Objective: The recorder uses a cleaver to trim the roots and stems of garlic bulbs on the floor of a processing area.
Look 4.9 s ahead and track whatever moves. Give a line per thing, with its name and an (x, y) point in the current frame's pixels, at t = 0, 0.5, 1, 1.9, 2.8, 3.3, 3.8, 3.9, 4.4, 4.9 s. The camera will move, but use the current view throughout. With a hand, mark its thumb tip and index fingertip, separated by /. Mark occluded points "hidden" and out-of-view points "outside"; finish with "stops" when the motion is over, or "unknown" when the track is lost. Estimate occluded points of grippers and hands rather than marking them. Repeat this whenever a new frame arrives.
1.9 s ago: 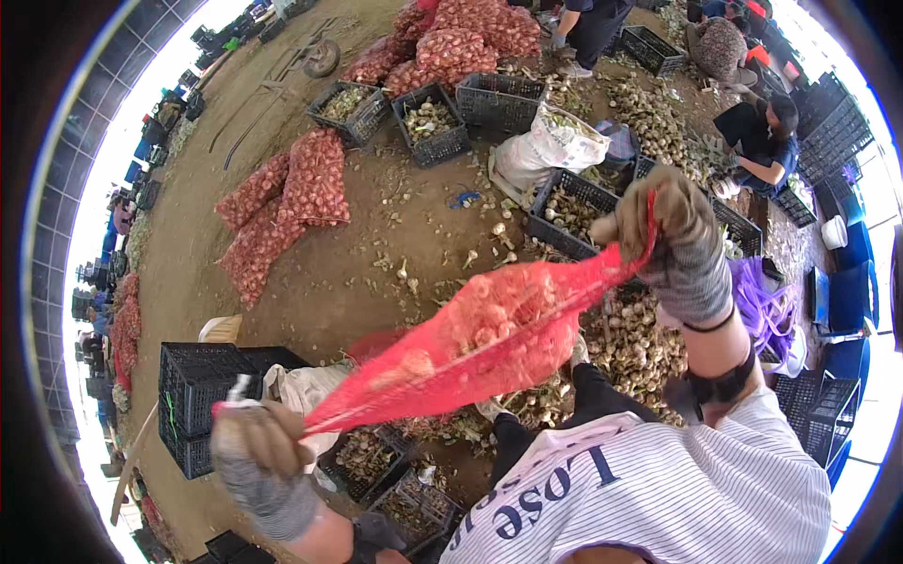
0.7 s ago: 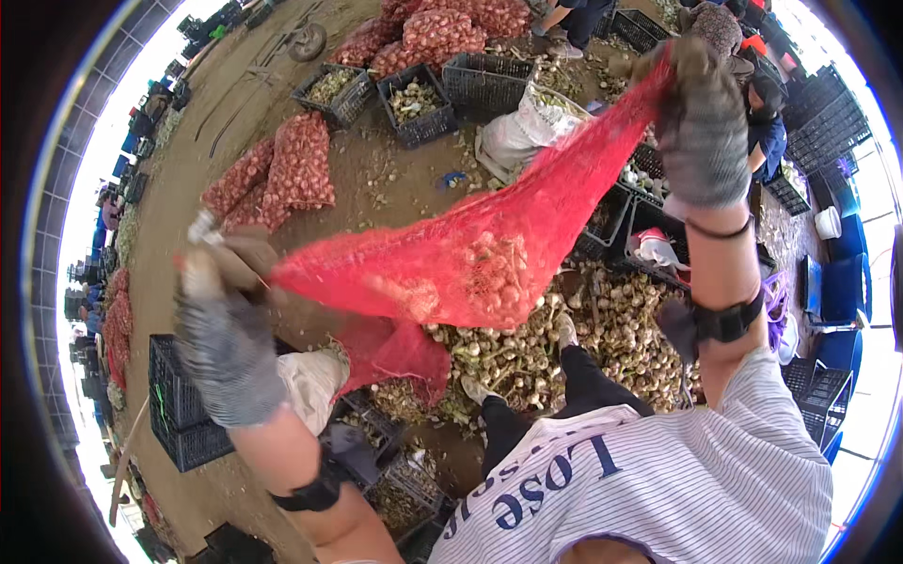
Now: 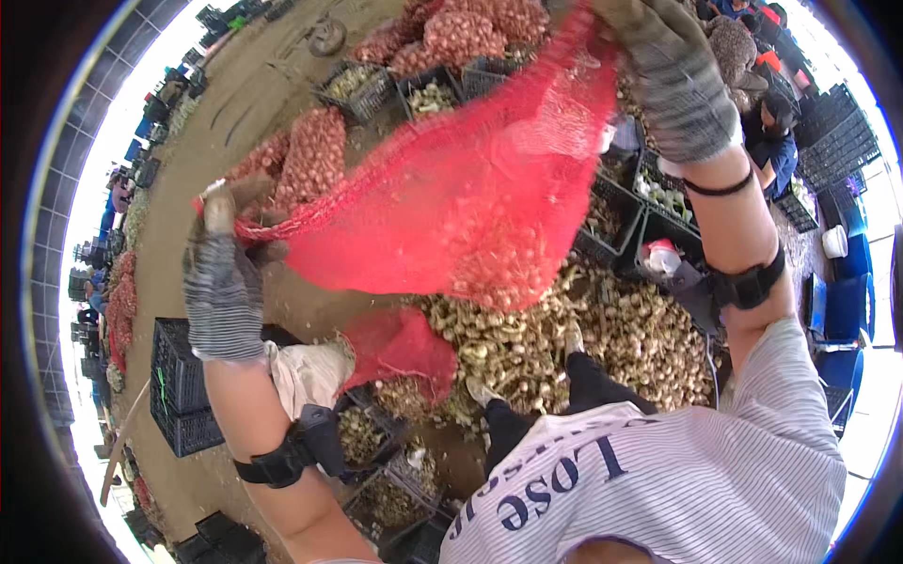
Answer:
red mesh sack: (466, 204) (371, 282) (272, 322) hidden hidden hidden hidden hidden hidden hidden
cleaver: hidden hidden hidden (604, 303) (613, 323) (618, 336) (642, 368) (641, 363) (585, 366) (576, 369)
low stool with woven seat: hidden hidden (536, 449) (536, 449) (541, 483) (540, 466) stops
left hand: (226, 180)/(249, 175) (242, 287)/(236, 278) (201, 349)/(186, 340) (515, 409)/(513, 400) (548, 469)/(540, 476) (546, 456)/(538, 460) (544, 391)/(529, 382) (543, 391)/(526, 381) (548, 393)/(537, 370) (549, 383)/(543, 368)
right hand: outside (444, 218)/(433, 178) (642, 415)/(648, 411) (623, 369)/(623, 363) (602, 321)/(603, 310) (621, 325)/(619, 313) (642, 376)/(659, 351) (636, 369)/(654, 348) (582, 391)/(590, 365) (579, 394)/(580, 371)

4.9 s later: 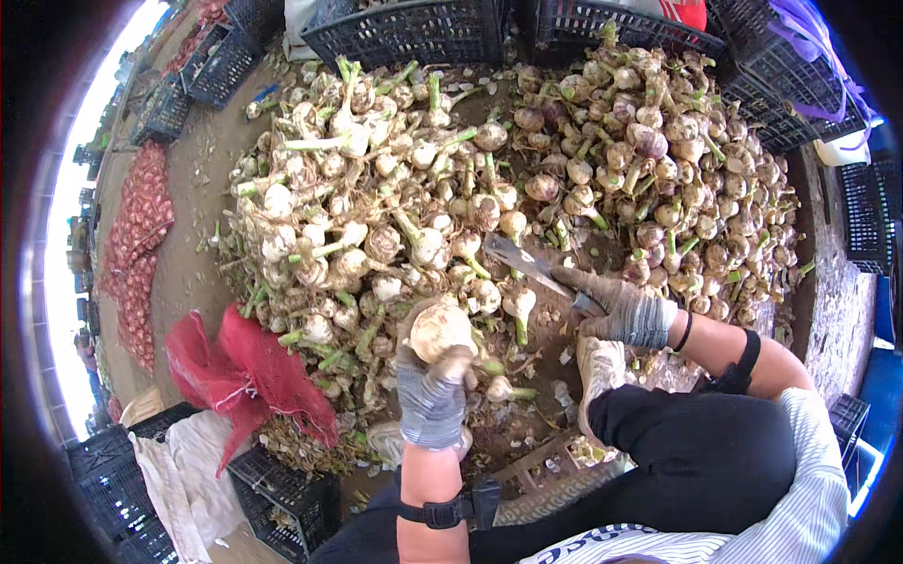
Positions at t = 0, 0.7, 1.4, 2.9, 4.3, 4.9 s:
cleaver: (533, 268) (512, 218) (531, 248) (479, 425) (544, 332) (596, 298)
large garlic bulb with green stem: (440, 331) (429, 220) outside hidden hidden hidden
left hand: (454, 349)/(432, 309) (443, 255)/(424, 234) (327, 38)/(355, 62) (530, 393)/(469, 338) (533, 416)/(513, 418) (539, 308)/(515, 288)
right hand: (582, 331)/(555, 271) (542, 274)/(525, 226) (562, 300)/(542, 253) (564, 397)/(506, 394) (608, 343)/(580, 323) (626, 312)/(611, 290)

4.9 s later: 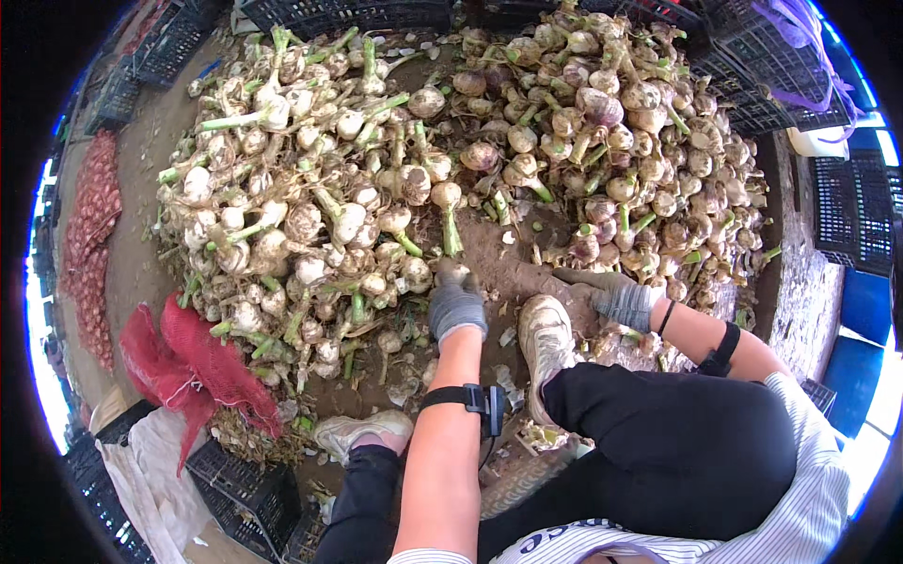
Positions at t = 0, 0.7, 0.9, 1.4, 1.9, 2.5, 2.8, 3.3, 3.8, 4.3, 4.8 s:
cleaver: (536, 278) (420, 399) (419, 414) (450, 393) (451, 320) (514, 294) (484, 306) (416, 407) (511, 242) (431, 349) (516, 288)
white garlic bulb with green stem: (453, 274) (421, 345) (422, 354) (438, 355) (407, 356) (686, 247) (706, 220) hidden hidden hidden hidden
small garlic bulb: hidden hidden hidden hidden hidden (383, 347) (395, 342) (419, 359) (425, 400) hidden hidden
left hand: (477, 287)/(451, 264) (445, 367)/(412, 309) (472, 384)/(419, 312) (491, 374)/(443, 339) (489, 405)/(469, 384) (470, 351)/(446, 318) (412, 343)/(389, 326) (480, 386)/(421, 326) (474, 392)/(433, 355) (507, 403)/(477, 400) (399, 370)/(398, 380)
right hand: (571, 293)/(555, 267) (507, 383)/(447, 373) (506, 391)/(441, 384) (526, 354)/(481, 349) (526, 334)/(486, 298) (558, 313)/(542, 295) (536, 322)/(509, 293) (496, 386)/(433, 377) (521, 284)/(495, 245) (525, 362)/(478, 331) (550, 306)/(533, 286)

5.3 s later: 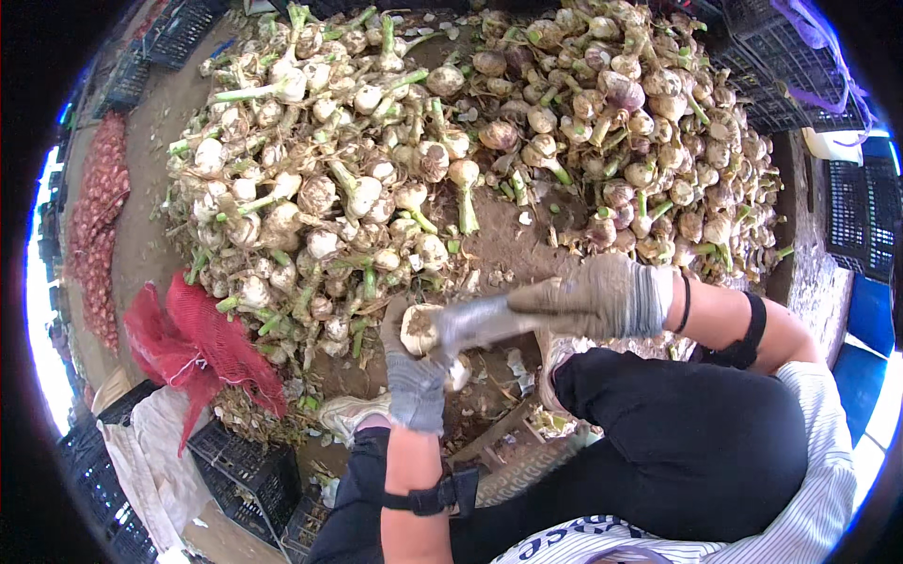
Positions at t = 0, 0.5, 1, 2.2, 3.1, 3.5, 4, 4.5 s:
cleaver: (483, 321) (438, 394) (457, 377) hidden (399, 371) (411, 380) (486, 258) (531, 278)
garlic bulb with short stem: (420, 329) (435, 333) (443, 342) (586, 247) hidden hidden hidden hidden
round garlic bulb: hidden hidden hidden hidden (399, 313) (421, 323) (456, 352) (411, 378)
left hand: (445, 335)/(400, 302) (514, 373)/(421, 295) (516, 363)/(422, 311) (510, 264)/(501, 219) (460, 355)/(387, 275) (492, 344)/(401, 289) (501, 377)/(454, 329) (453, 335)/(434, 322)
right hand: (552, 326)/(512, 297) (530, 383)/(466, 362) (538, 366)/(491, 343) (563, 301)/(552, 291) (499, 355)/(428, 332) (505, 362)/(443, 342) (553, 286)/(524, 250) (586, 307)/(549, 280)

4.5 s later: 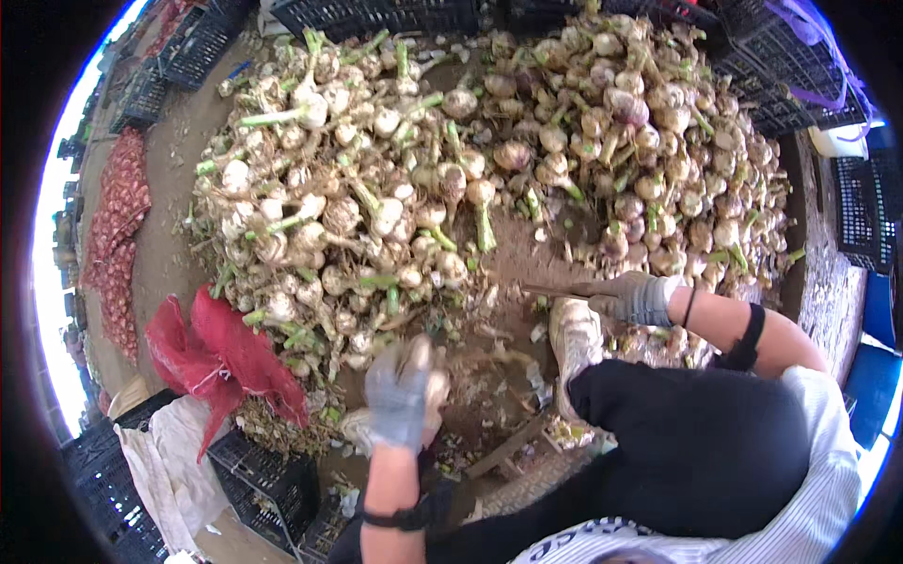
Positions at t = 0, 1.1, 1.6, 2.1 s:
cleaver: (547, 292) (520, 306) (518, 311) (536, 306)
left hand: (472, 346)/(455, 334) (374, 331)/(353, 314) (383, 308)/(360, 281) (417, 261)/(408, 256)
right hand: (601, 318)/(565, 294) (570, 322)/(551, 302) (565, 326)/(548, 309) (558, 318)/(554, 308)

